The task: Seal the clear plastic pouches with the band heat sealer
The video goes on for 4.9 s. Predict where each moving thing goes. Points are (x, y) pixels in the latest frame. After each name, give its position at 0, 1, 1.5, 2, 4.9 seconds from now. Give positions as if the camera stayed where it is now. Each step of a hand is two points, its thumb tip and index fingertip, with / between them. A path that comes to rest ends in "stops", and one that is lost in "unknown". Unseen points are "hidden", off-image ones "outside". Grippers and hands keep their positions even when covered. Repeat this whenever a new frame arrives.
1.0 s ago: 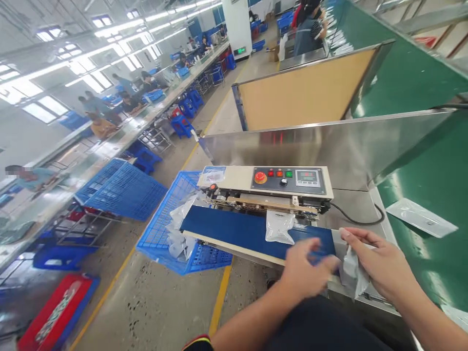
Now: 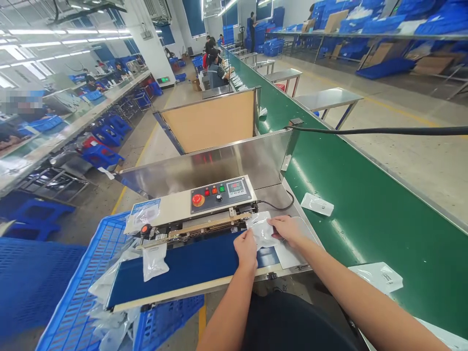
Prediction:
clear plastic pouch: (262, 230) (197, 246) (197, 246) hidden hidden
clear plastic pouch: (442, 336) (415, 324) (406, 320) (354, 252) (284, 243)
clear plastic pouch: (377, 278) (377, 278) (401, 302) (345, 240) (257, 233)
clear plastic pouch: (317, 204) (317, 204) (317, 204) (335, 222) (144, 262)
left hand: (254, 225)/(256, 233) (222, 236)/(215, 229) (226, 238)/(224, 235) (216, 256)/(215, 253) (250, 222)/(252, 228)

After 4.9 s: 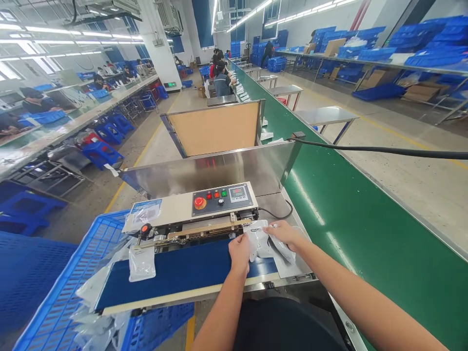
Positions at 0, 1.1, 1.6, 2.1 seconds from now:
clear plastic pouch: (284, 251) (279, 249) (255, 240) (222, 252)
clear plastic pouch: (257, 239) (178, 256) (178, 256) hidden
left hand: (250, 228)/(252, 235) (274, 241)/(275, 237) (247, 230)/(251, 244) (180, 314)/(184, 307)
right hand: (261, 228)/(272, 233) (284, 239)/(279, 247) (260, 228)/(266, 237) (265, 275)/(269, 280)

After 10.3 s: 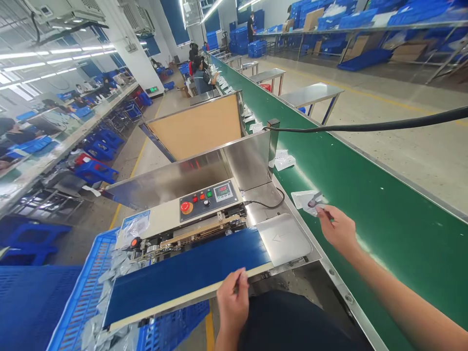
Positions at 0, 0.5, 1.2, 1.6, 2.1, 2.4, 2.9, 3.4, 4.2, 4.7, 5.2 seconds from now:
clear plastic pouch: (314, 204) (259, 252) (252, 235) (226, 245) (190, 257) (190, 257) (190, 257) hidden hidden hidden hidden
clear plastic pouch: (301, 198) (301, 198) (301, 198) (301, 198) (327, 232) (318, 226) (300, 215) (274, 244) (225, 247) (188, 259) (188, 259)
clear plastic pouch: (285, 163) (285, 163) (285, 163) (285, 163) (285, 163) (285, 163) (285, 163) (285, 163) (285, 163) (302, 186) (318, 207)
left hand: (244, 275)/(247, 272) (255, 243)/(262, 255) (244, 226)/(247, 237) (218, 239)/(222, 248) (207, 278)/(205, 270) (227, 264)/(229, 257) (258, 248)/(256, 238) (263, 228)/(265, 240) (213, 246)/(213, 246) (184, 297)/(181, 295) (191, 300)/(191, 299)
right hand: (316, 210)/(313, 210) (269, 242)/(269, 247) (256, 220)/(265, 228) (248, 229)/(253, 237) (331, 217)/(333, 229) unknown

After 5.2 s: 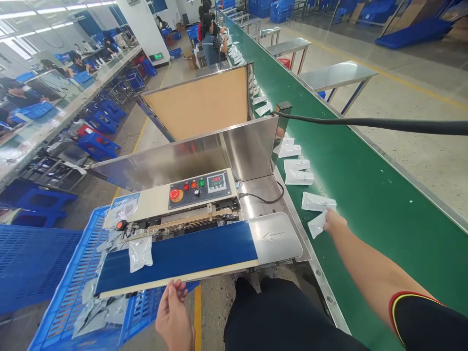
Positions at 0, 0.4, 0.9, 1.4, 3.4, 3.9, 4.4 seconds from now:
clear plastic pouch: (315, 223) (326, 235) (281, 291) (254, 259) (215, 238) (179, 241) (179, 241)
clear plastic pouch: (318, 202) (305, 198) (262, 241) (233, 232) (95, 263) hidden hidden
clear plastic pouch: (299, 177) (299, 177) (299, 177) (299, 177) (299, 177) (330, 242) (327, 237)
left hand: (173, 284)/(174, 282) (218, 248)/(219, 243) (256, 235)/(255, 249) (228, 224)/(230, 238) (208, 228)/(212, 231) (168, 260)/(165, 254) (205, 244)/(208, 237)

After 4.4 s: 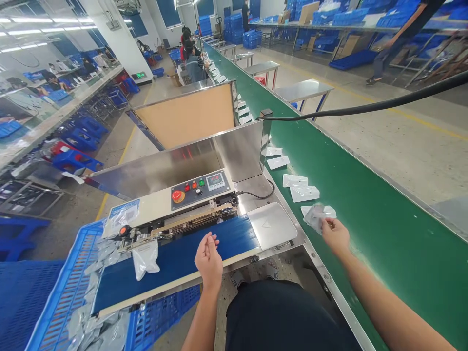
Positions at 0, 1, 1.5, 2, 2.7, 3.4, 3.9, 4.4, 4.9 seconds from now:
clear plastic pouch: (316, 217) (246, 221) (213, 233) (178, 245) (178, 245) hidden hidden hidden hidden
clear plastic pouch: (327, 211) (327, 211) (327, 211) (338, 232) (258, 234) (224, 228) (189, 237) stops
clear plastic pouch: (304, 193) (304, 193) (304, 193) (304, 193) (304, 193) (304, 193) (320, 220) (336, 245) (285, 246)
clear plastic pouch: (295, 180) (295, 180) (295, 180) (295, 180) (295, 180) (295, 180) (295, 180) (334, 220) (260, 223)
left hand: (211, 237)/(212, 232) (238, 215)/(236, 228) (203, 232)/(203, 233) (205, 243)/(206, 239) (251, 229)/(256, 232) (212, 224)/(215, 225) (191, 249)/(192, 246) (213, 235)/(214, 233) (252, 222)/(260, 225)
right hand: (321, 215)/(322, 221) (253, 209)/(256, 213) (267, 206)/(268, 211) (341, 223)/(343, 236) (264, 224)/(265, 231) (243, 209)/(246, 211) unknown

